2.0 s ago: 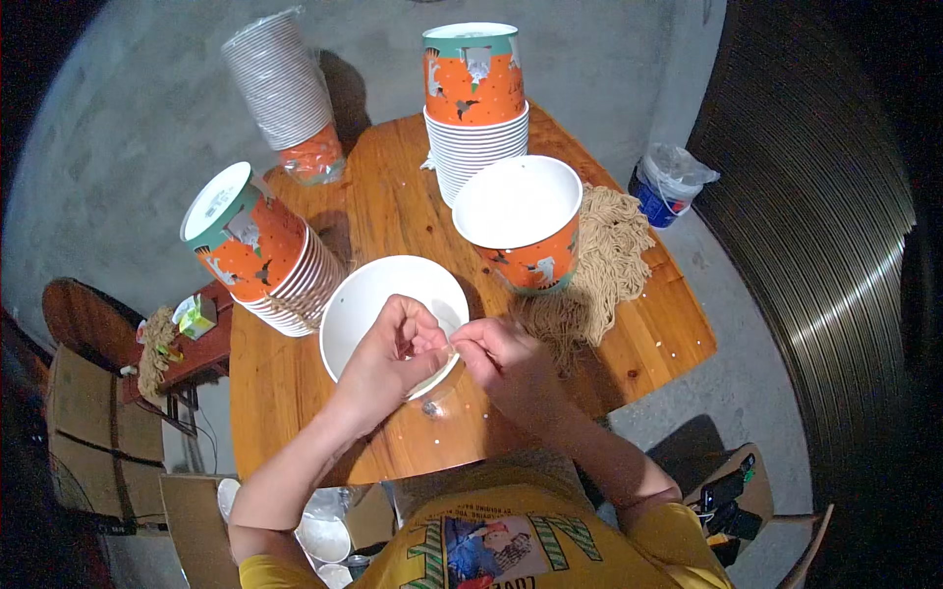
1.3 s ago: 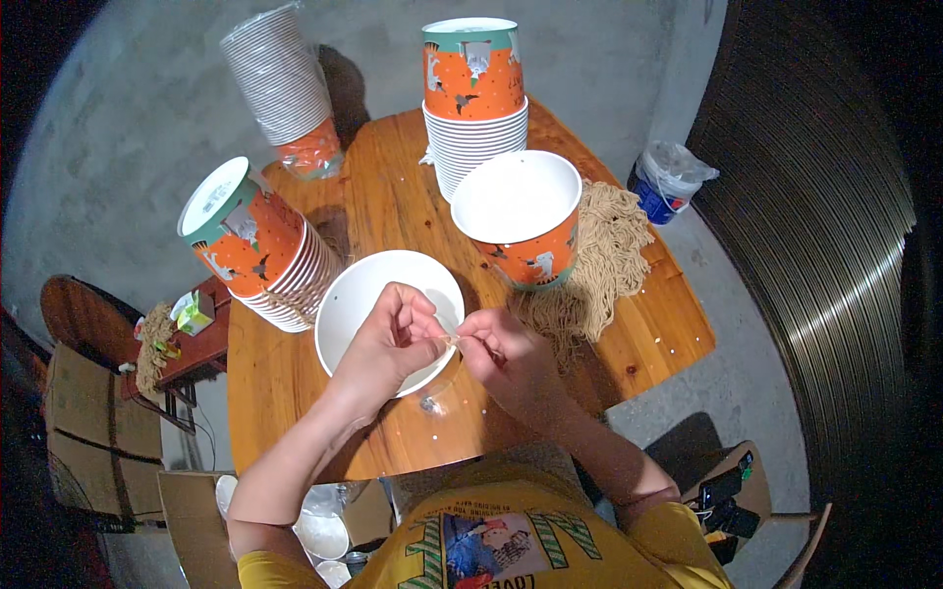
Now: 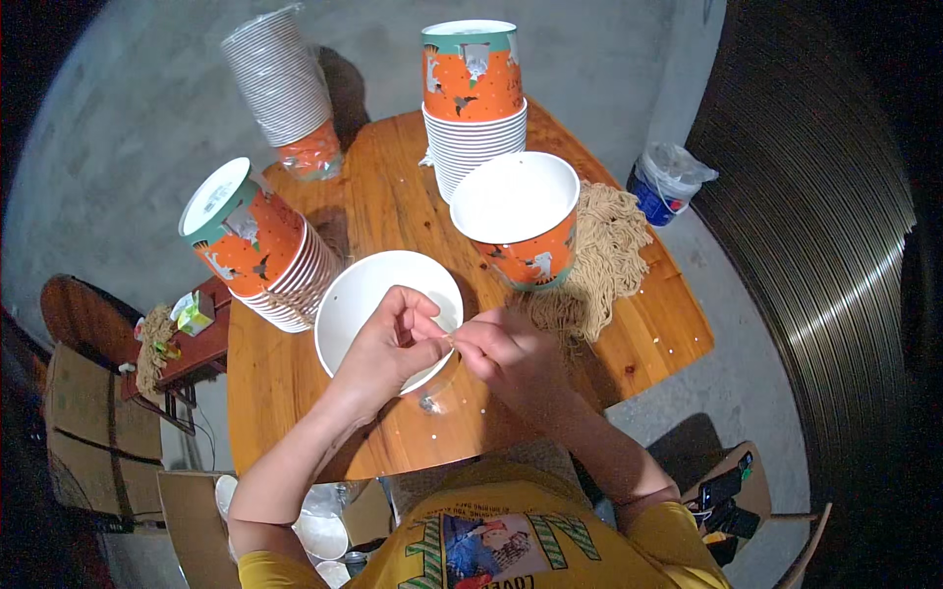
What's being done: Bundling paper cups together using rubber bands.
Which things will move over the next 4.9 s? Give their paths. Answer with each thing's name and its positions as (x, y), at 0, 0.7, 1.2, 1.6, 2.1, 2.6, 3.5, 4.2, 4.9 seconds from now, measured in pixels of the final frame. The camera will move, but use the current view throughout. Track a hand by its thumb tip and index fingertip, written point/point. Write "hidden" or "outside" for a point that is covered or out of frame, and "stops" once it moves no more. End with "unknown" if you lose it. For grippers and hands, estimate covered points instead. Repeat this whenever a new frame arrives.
orange paper bucket with white interior: (382, 309) (382, 309) (382, 309) (382, 309) (382, 309) (390, 317) (420, 299) (389, 306) (359, 323)
piece of tan twine: (449, 339) (455, 339) (462, 349) (458, 363) (450, 370) (455, 393) (435, 414) (392, 427) (447, 290)
left hand: (446, 341)/(433, 314) (452, 345)/(449, 315) (449, 344)/(442, 338) (449, 342)/(442, 339) (445, 346)/(440, 341) (414, 409)/(417, 402) (424, 367)/(440, 368) (333, 358)/(349, 368) (475, 404)/(443, 360)
right hand: (467, 345)/(467, 337) (465, 342)/(470, 336) (477, 349)/(474, 356) (471, 369)/(468, 373) (449, 387)/(456, 396) (465, 436)/(456, 436) (449, 472)/(453, 460) (447, 479)/(445, 473) (480, 280)/(465, 321)

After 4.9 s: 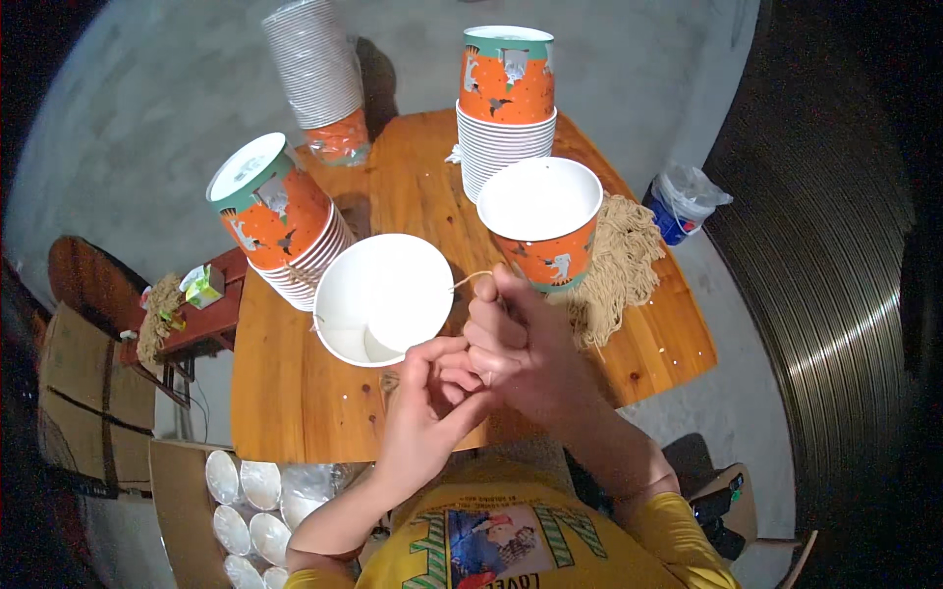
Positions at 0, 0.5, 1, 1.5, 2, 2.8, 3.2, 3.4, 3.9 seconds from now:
orange paper bucket with white interior: (385, 300) (387, 299) (380, 286) (393, 302) (404, 302) (409, 298) (400, 298) (403, 294) (398, 289)
piece of tan twine: (474, 277) (454, 311) (473, 302) (488, 307) (464, 292) (460, 285) (456, 283) (456, 278) (443, 278)
left hand: (489, 390)/(462, 345) (457, 372)/(454, 366) (445, 352)/(428, 327) (379, 378)/(385, 361) (420, 371)/(422, 340) (420, 351)/(426, 325) (424, 337)/(420, 332) (421, 327)/(413, 328) (432, 305)/(430, 308)
right hand: (507, 270)/(491, 305) (508, 335)/(511, 320) (505, 313)/(503, 316) (523, 289)/(517, 287) (477, 359)/(487, 358) (459, 347)/(469, 344) (453, 345)/(459, 341) (458, 335)/(465, 322) (446, 333)/(454, 313)

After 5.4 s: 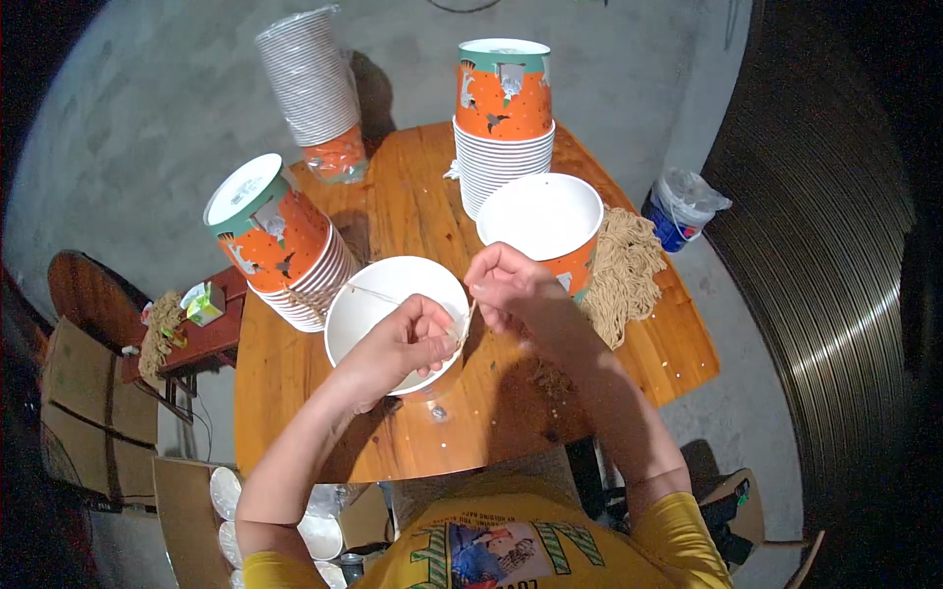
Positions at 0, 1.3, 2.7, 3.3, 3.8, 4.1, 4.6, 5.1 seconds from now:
piece of tan twine: (466, 324) (464, 340) (469, 339) (468, 339) (471, 340) (472, 338) (475, 348) (471, 353)
left hand: (455, 345)/(450, 329) (465, 354)/(465, 351) (466, 353)/(464, 325) (457, 345)/(451, 334) (459, 344)/(452, 334) (461, 347)/(457, 336) (460, 354)/(455, 348) (460, 355)/(453, 347)
right hand: (470, 291)/(470, 281) (486, 343)/(495, 340) (479, 342)/(484, 341) (475, 344)/(479, 337) (474, 346)/(481, 340) (476, 344)/(483, 340) (479, 356)/(480, 351) (477, 360)/(487, 354)

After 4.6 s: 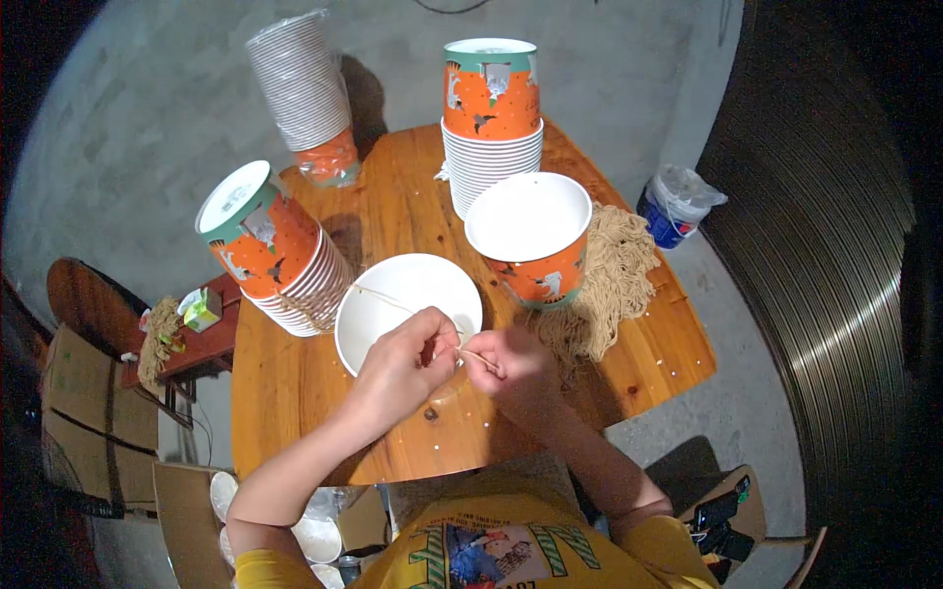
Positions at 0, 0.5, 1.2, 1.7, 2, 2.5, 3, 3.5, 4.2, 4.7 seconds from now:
left hand: (449, 357)/(444, 350) (449, 357)/(441, 349) (461, 351)/(459, 313) (458, 350)/(456, 312) (458, 349)/(456, 313) (461, 351)/(460, 315) (463, 364)/(474, 321) (458, 353)/(458, 349) (465, 350)/(459, 350) (461, 344)/(451, 345)
right hand: (468, 358)/(469, 353) (466, 363)/(476, 356) (482, 348)/(483, 334) (475, 342)/(475, 341) (477, 347)/(479, 337) (483, 354)/(482, 343) (482, 361)/(484, 358) (483, 373)/(486, 370) (473, 383)/(477, 382) (462, 382)/(475, 366)

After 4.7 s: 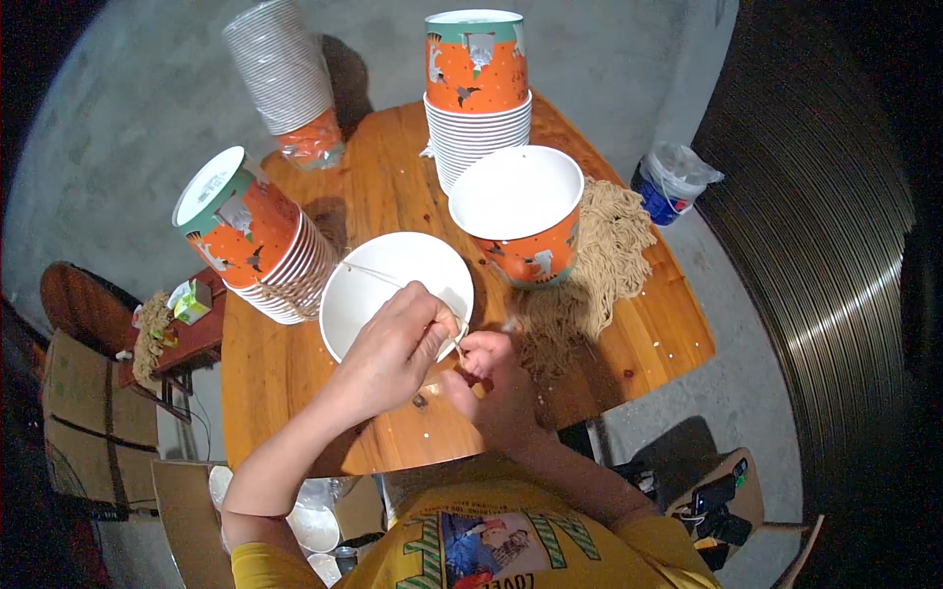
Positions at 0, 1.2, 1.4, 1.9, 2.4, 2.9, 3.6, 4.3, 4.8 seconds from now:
orange paper bucket with white interior: (396, 294) (413, 305) (406, 302) (412, 303) (413, 302) (413, 302) (423, 297) (326, 282) (182, 195)
piece of tan twine: (457, 345) (474, 339) (455, 341) (425, 339) (447, 322) (450, 319) (445, 323) hidden hidden
left hand: (449, 329)/(439, 330) (389, 382)/(391, 366) (383, 376)/(387, 361) (380, 382)/(386, 362) (410, 389)/(413, 395) (423, 388)/(424, 390) (401, 368)/(403, 367) (310, 449)/(223, 303) (188, 301)/(59, 221)
right hand: (451, 369)/(465, 351) (470, 389)/(471, 378) (456, 399)/(458, 390) (447, 350)/(448, 340) (444, 403)/(442, 395) (441, 410)/(446, 406) (448, 421)/(435, 407) (441, 218)/(448, 227) (276, 123)/(271, 133)

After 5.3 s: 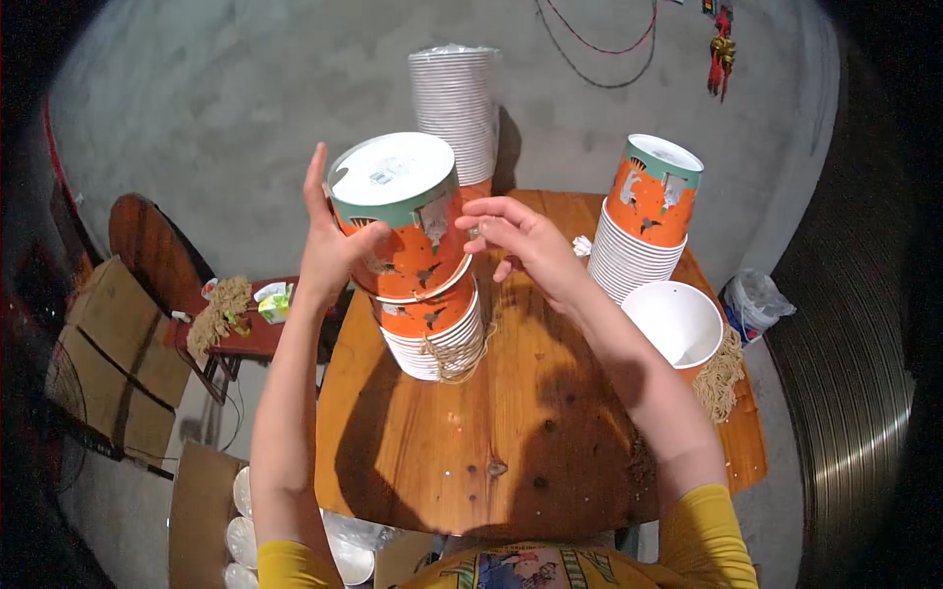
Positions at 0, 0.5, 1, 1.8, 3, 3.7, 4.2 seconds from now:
orange paper bucket with white interior: (401, 216) (406, 249) (411, 258) stops
orange paper bucket with white interior: (675, 328) (675, 328) (675, 328) (652, 350) (597, 381) (590, 395) (603, 398)
piece of tan twine: hidden hidden hidden hidden (664, 445) (572, 466) (585, 462)
left hand: (387, 225)/(320, 145) (383, 252)/(337, 178) (357, 265)/(311, 224) (621, 376)/(622, 366) (556, 427)/(570, 415) (562, 449)/(575, 433) (577, 464)/(594, 446)
right hand: (487, 220)/(470, 208) (475, 269)/(460, 260) (571, 351)/(574, 312) (692, 429)/(694, 415) (673, 448)/(675, 441) (579, 475)/(582, 472) (590, 468)/(594, 469)

